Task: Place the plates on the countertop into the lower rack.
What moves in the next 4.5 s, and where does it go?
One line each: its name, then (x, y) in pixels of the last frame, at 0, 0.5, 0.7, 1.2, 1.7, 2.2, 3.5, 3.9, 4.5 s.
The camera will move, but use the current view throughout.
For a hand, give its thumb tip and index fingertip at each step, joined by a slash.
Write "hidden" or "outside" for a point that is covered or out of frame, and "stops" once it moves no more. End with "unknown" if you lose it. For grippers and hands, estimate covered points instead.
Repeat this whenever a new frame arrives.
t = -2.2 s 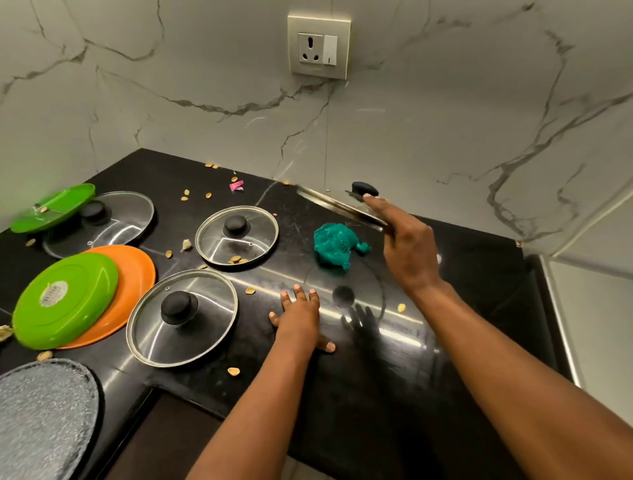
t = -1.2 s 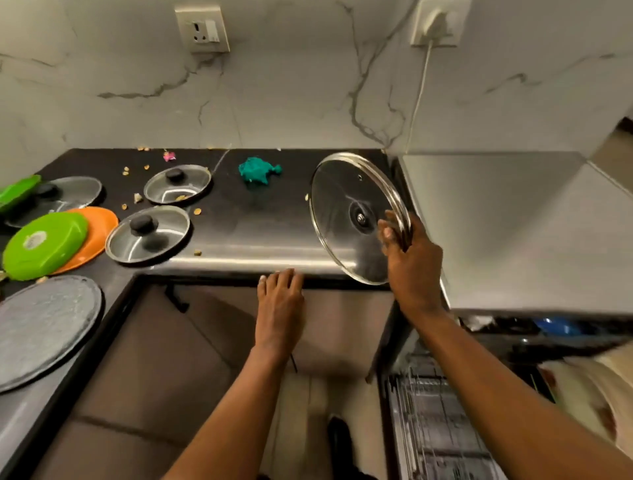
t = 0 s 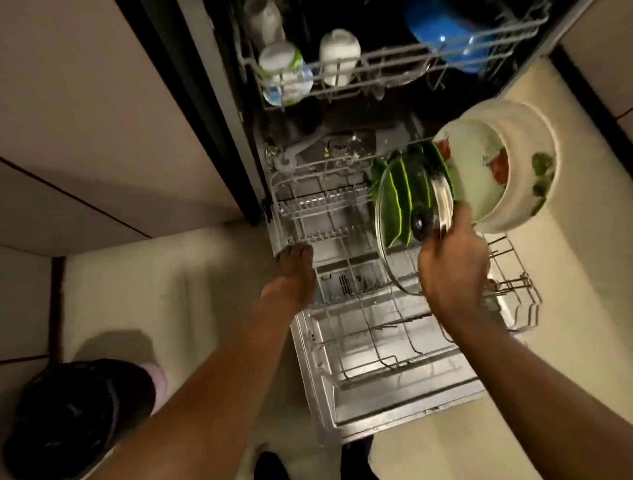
glass pot lid with black knob: (413, 223) (382, 208) (377, 193) (374, 191) (372, 199) (369, 199) (377, 197) (345, 204) (371, 199)
left hand: (314, 269)/(309, 241) (309, 258)/(309, 227) (307, 260)/(310, 227) (308, 258)/(310, 225) (310, 257)/(310, 224) (310, 258)/(309, 226) stops
right hand: (433, 233)/(449, 213) (404, 214)/(409, 196) (398, 200)/(401, 179) (396, 192)/(404, 173) (400, 202)/(405, 178) (396, 200)/(403, 177) (407, 191)/(415, 174) (382, 230)/(373, 216) (390, 225)/(369, 241)

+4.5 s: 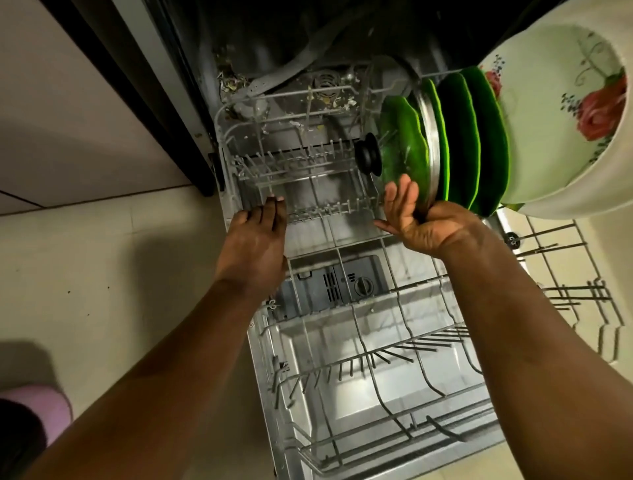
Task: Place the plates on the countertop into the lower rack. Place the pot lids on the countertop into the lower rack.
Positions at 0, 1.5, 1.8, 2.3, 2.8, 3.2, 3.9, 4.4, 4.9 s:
glass pot lid with black knob: (401, 139) (401, 151) stops

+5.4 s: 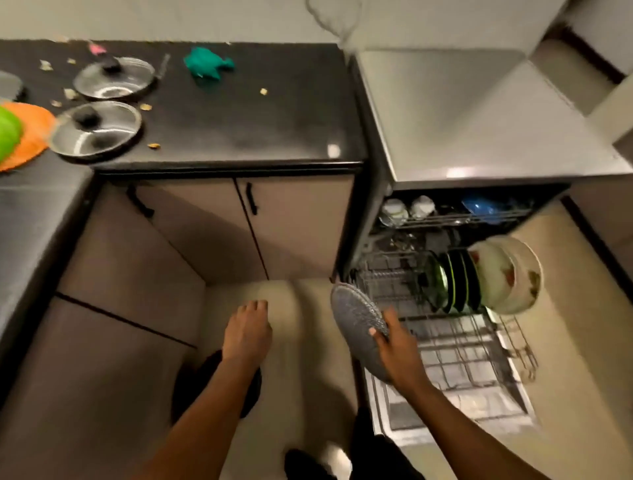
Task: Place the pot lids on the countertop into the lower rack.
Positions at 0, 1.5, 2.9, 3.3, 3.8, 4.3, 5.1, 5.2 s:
grey speckled plate: (360, 329) (394, 278) (382, 277) (381, 281) (381, 281) hidden hidden hidden
left hand: (264, 318)/(267, 305) (375, 319)/(378, 297) (372, 321)/(370, 307) (373, 330)/(368, 312) (357, 319)/(356, 305) (273, 297)/(269, 277) outside outside
right hand: (372, 331)/(373, 324) (391, 295)/(393, 286) (375, 288)/(376, 281) (391, 321)/(400, 312) (404, 333)/(400, 319) (321, 294)/(313, 285) (61, 235)/(53, 232) (23, 243)/(16, 240)

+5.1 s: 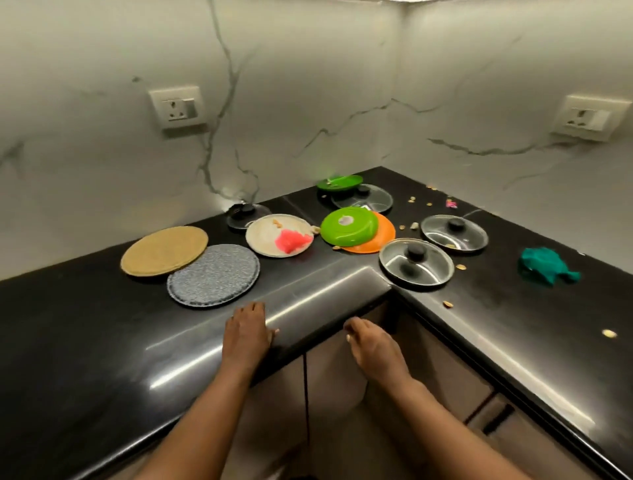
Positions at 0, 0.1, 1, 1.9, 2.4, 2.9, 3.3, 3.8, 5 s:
grey speckled plate: (214, 275) (214, 275) (217, 271) (231, 285) (228, 258) (230, 248) (268, 242) (350, 356) outside
left hand: (277, 328)/(262, 307) (264, 333)/(236, 308) (249, 335)/(191, 311) (249, 335)/(192, 312) (249, 335)/(191, 312) (248, 337)/(193, 314) (249, 331)/(189, 311) (268, 378)/(279, 359) outside
right hand: (349, 335)/(346, 327) (328, 320)/(326, 314) (254, 305)/(246, 299) (222, 259)/(234, 239) (247, 220)/(228, 217) (253, 229)/(254, 227) (292, 252)/(292, 241) (378, 393)/(383, 380) outside

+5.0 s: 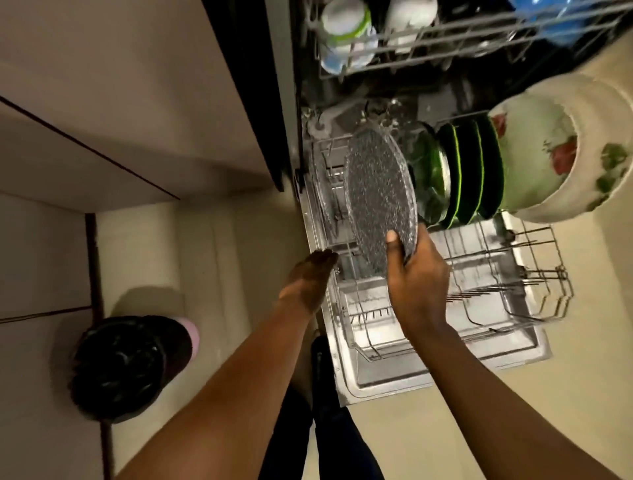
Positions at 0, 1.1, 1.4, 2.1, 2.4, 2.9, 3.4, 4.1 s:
grey speckled plate: (380, 198) (334, 188) (331, 192) stops
left hand: (333, 267)/(342, 247) (307, 296)/(328, 272) (254, 334)/(267, 302) outside unknown
right hand: (390, 234)/(402, 223) (335, 224)/(348, 215) (354, 245)/(353, 232) outside outside unknown

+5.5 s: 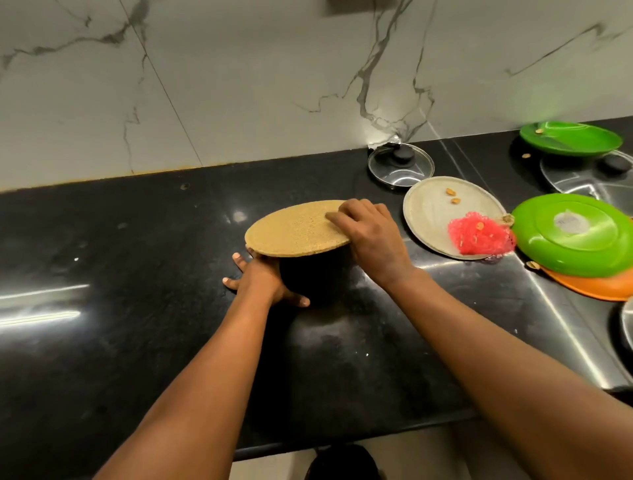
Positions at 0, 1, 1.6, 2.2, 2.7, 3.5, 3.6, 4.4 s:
tan speckled plate: (302, 228) outside outside outside outside outside outside outside
left hand: (308, 306)/(270, 244) outside/(378, 479) outside outside outside outside outside outside
right hand: (348, 229)/(334, 215) outside outside outside outside outside outside outside

